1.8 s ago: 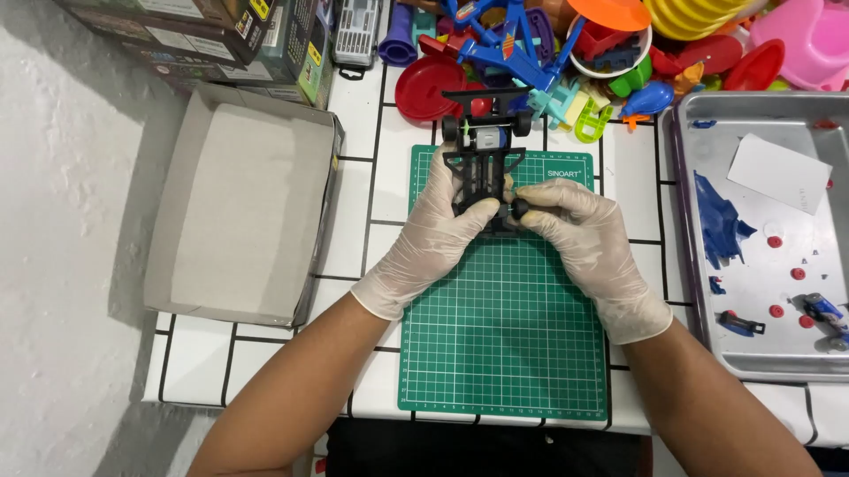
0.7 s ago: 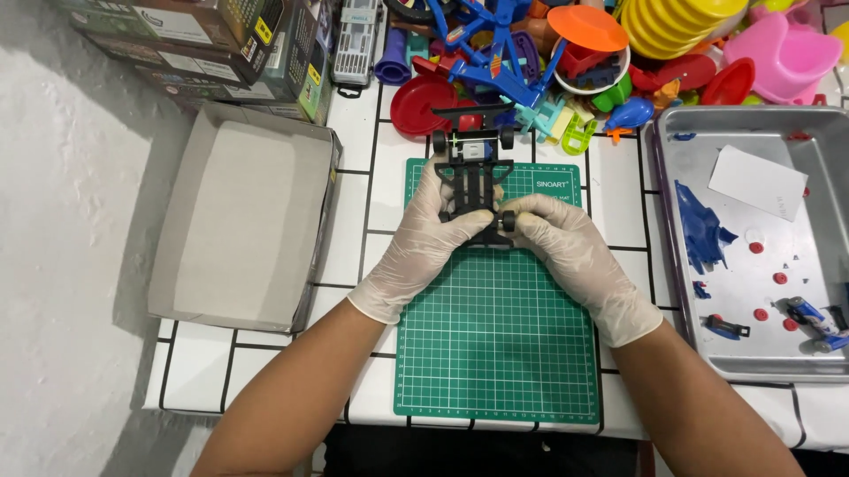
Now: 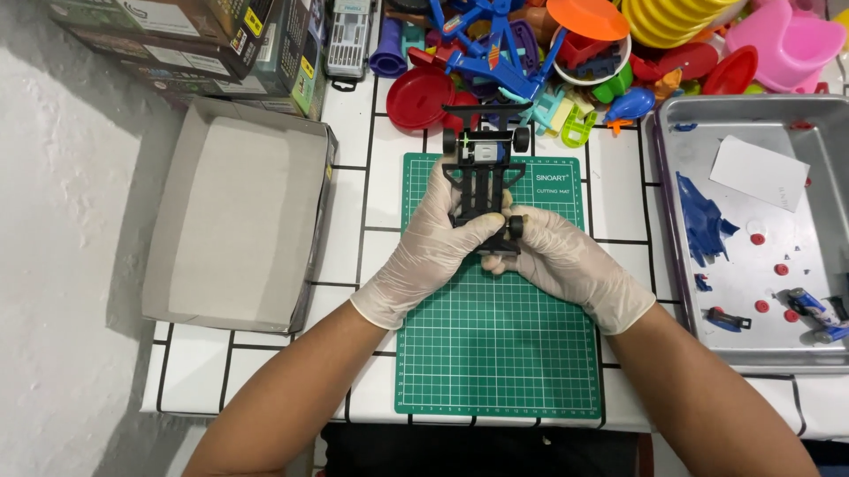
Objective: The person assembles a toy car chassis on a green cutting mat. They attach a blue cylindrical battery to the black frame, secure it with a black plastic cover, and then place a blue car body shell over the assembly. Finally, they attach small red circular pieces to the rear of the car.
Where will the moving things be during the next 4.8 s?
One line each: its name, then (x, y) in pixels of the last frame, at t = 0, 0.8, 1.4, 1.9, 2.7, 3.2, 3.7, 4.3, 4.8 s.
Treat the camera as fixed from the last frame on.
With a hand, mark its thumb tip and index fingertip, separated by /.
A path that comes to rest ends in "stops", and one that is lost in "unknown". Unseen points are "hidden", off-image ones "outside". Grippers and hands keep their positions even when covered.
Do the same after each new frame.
black toy car chassis: (484, 180) (483, 171) (473, 178) (469, 175) (472, 178) (499, 222) (495, 159) (468, 176) (466, 186)
left hand: (505, 216)/(483, 156) (466, 172)/(485, 150) (462, 176)/(472, 166) (457, 179)/(466, 171) (457, 184)/(464, 179) (491, 209)/(496, 203) (376, 142)/(468, 153) (471, 169)/(484, 151) (477, 170)/(489, 165)
right hand: (515, 218)/(501, 234) (517, 205)/(506, 200) (538, 198)/(524, 206) (509, 216)/(513, 196) (544, 208)/(540, 206) (596, 176)/(587, 157) (554, 188)/(551, 168) (485, 245)/(483, 226) (496, 241)/(498, 202)

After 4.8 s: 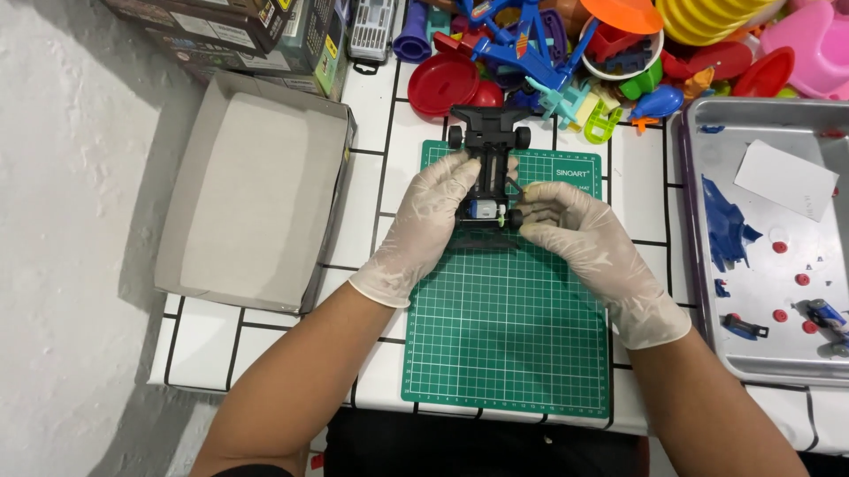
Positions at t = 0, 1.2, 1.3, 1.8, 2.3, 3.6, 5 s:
left hand: (503, 158)/(514, 154) (500, 167)/(505, 163) (492, 165)/(500, 161) (494, 166)/(500, 158) (494, 166)/(501, 158) (498, 157)/(508, 155) (489, 172)/(496, 173)
right hand: (514, 234)/(518, 194) (554, 193)/(526, 209) (565, 187)/(536, 195) (574, 186)/(558, 200) (547, 200)/(530, 197) (534, 221)/(520, 217) (548, 200)/(543, 204)

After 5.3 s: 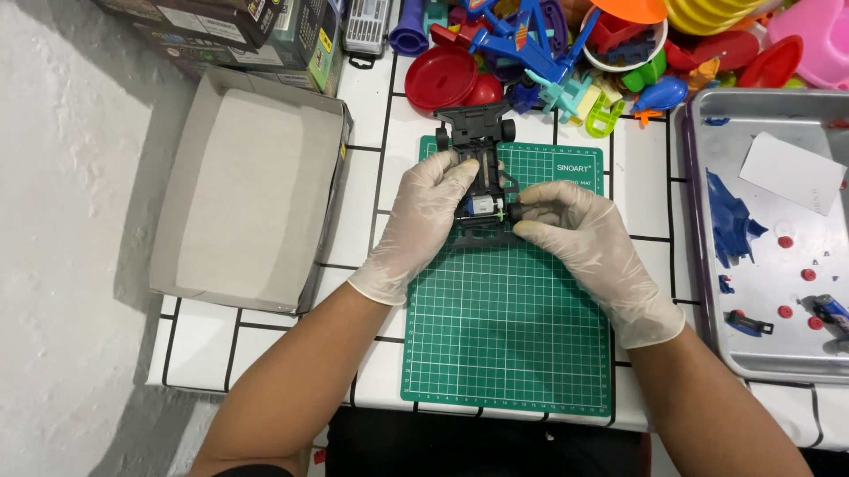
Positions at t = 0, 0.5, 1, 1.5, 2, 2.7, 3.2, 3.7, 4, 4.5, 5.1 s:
black toy car chassis: (480, 174) (496, 174) (496, 173) (502, 177) (504, 190) (526, 232) (520, 226) (520, 228) (522, 228) (522, 235) (523, 236)
left hand: (491, 159)/(498, 161) (487, 162)/(495, 148) (486, 160)/(500, 147) (498, 164)/(524, 146) (484, 174)/(503, 159) (524, 220)/(543, 206) (517, 205)/(534, 196) (519, 206)/(533, 199) (514, 208)/(532, 185) (518, 219)/(531, 203) (523, 224)/(536, 212)
right hand: (509, 232)/(517, 202) (536, 209)/(530, 221) (528, 210)/(520, 214) (534, 210)/(520, 230) (561, 183)/(553, 175) (542, 212)/(549, 164) (548, 209)/(542, 188) (542, 212)/(538, 194) (542, 211)/(540, 194) (543, 212)/(548, 192) (556, 215)/(553, 189)

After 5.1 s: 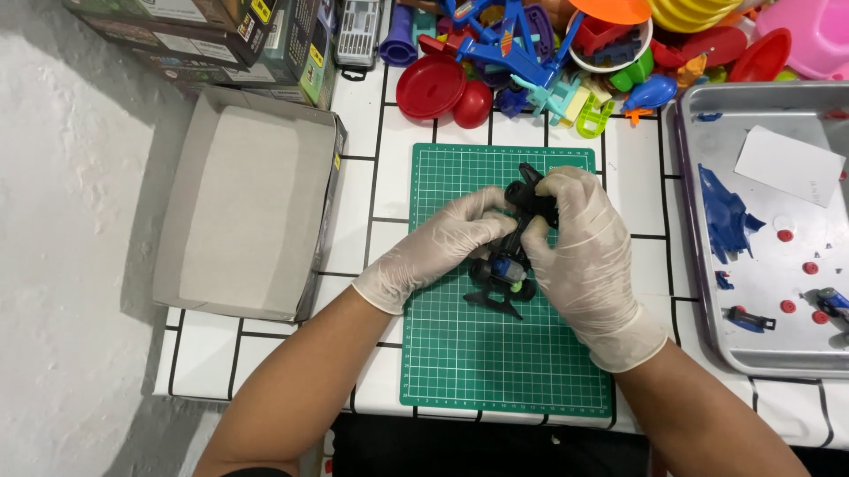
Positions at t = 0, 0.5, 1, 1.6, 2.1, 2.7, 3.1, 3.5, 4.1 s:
black toy car chassis: (513, 240) (515, 237) (515, 237) (511, 224) (508, 218) (512, 236) (511, 228) (511, 226) (513, 244)
left hand: (513, 228)/(526, 215) (505, 222)/(517, 210) (510, 220)/(519, 209) (503, 209)/(519, 185) (497, 204)/(511, 187) (509, 222)/(529, 210) (504, 217)/(522, 199) (508, 216)/(519, 189) (518, 231)/(532, 199)
right hand: (546, 218)/(540, 192) (539, 215)/(535, 184) (542, 213)/(539, 179) (567, 189)/(571, 150) (607, 164)/(595, 166) (610, 152)/(608, 203) (591, 163)/(594, 208) (580, 176)/(583, 175) (523, 226)/(527, 165)

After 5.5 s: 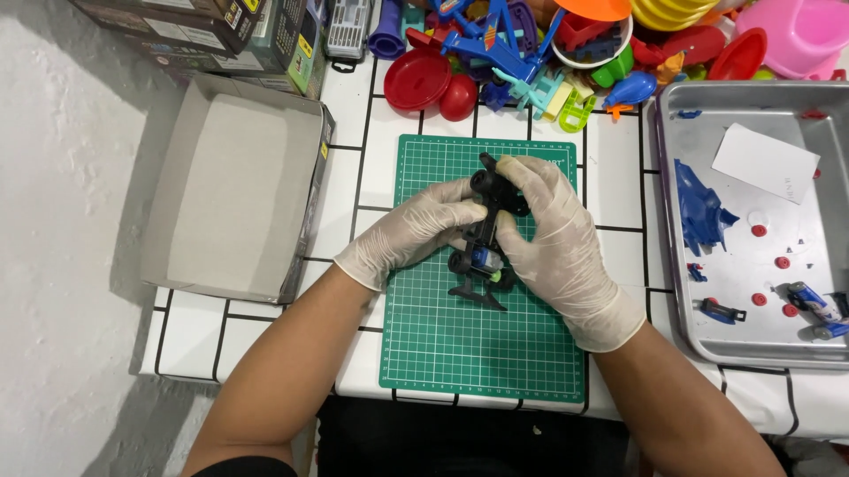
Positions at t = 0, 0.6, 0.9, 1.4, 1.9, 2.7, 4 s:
black toy car chassis: (488, 231) (488, 231) (490, 233) (490, 223) (486, 208) stops
left hand: (495, 217)/(509, 194) (494, 215)/(511, 194) (495, 217)/(511, 197) (487, 205)/(509, 189) (483, 202)/(503, 175) stops
right hand: (507, 215)/(499, 162) (514, 205)/(501, 162) (509, 214)/(500, 170) (530, 197)/(523, 151) (548, 179)/(543, 177) (522, 194)/(533, 172) (541, 184)/(538, 168)

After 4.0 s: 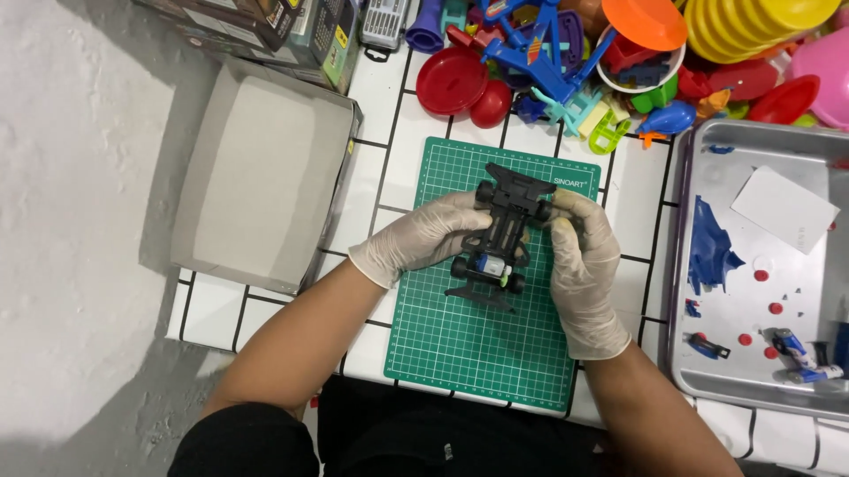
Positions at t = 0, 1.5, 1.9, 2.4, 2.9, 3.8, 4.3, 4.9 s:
black toy car chassis: (503, 235) (492, 212) (494, 216) (495, 224) (500, 230) (497, 229) (497, 229) (502, 221)
blue and white cylindrical battery: (795, 348) (795, 348) (795, 348) (795, 348) (799, 342) (807, 331) (694, 293) (502, 228)
left hand: (497, 227)/(520, 207) (490, 201)/(509, 187) (489, 206)/(507, 189) (489, 216)/(510, 193) (488, 220)/(525, 220) (482, 216)/(517, 213) (493, 212)/(508, 208) (490, 210)/(500, 211)
right hand: (558, 217)/(557, 198) (569, 211)/(575, 186) (550, 221)/(562, 182) (543, 237)/(545, 203) (807, 338)/(803, 316) (800, 339)/(807, 312) (804, 297)/(788, 307) (509, 244)/(515, 234)

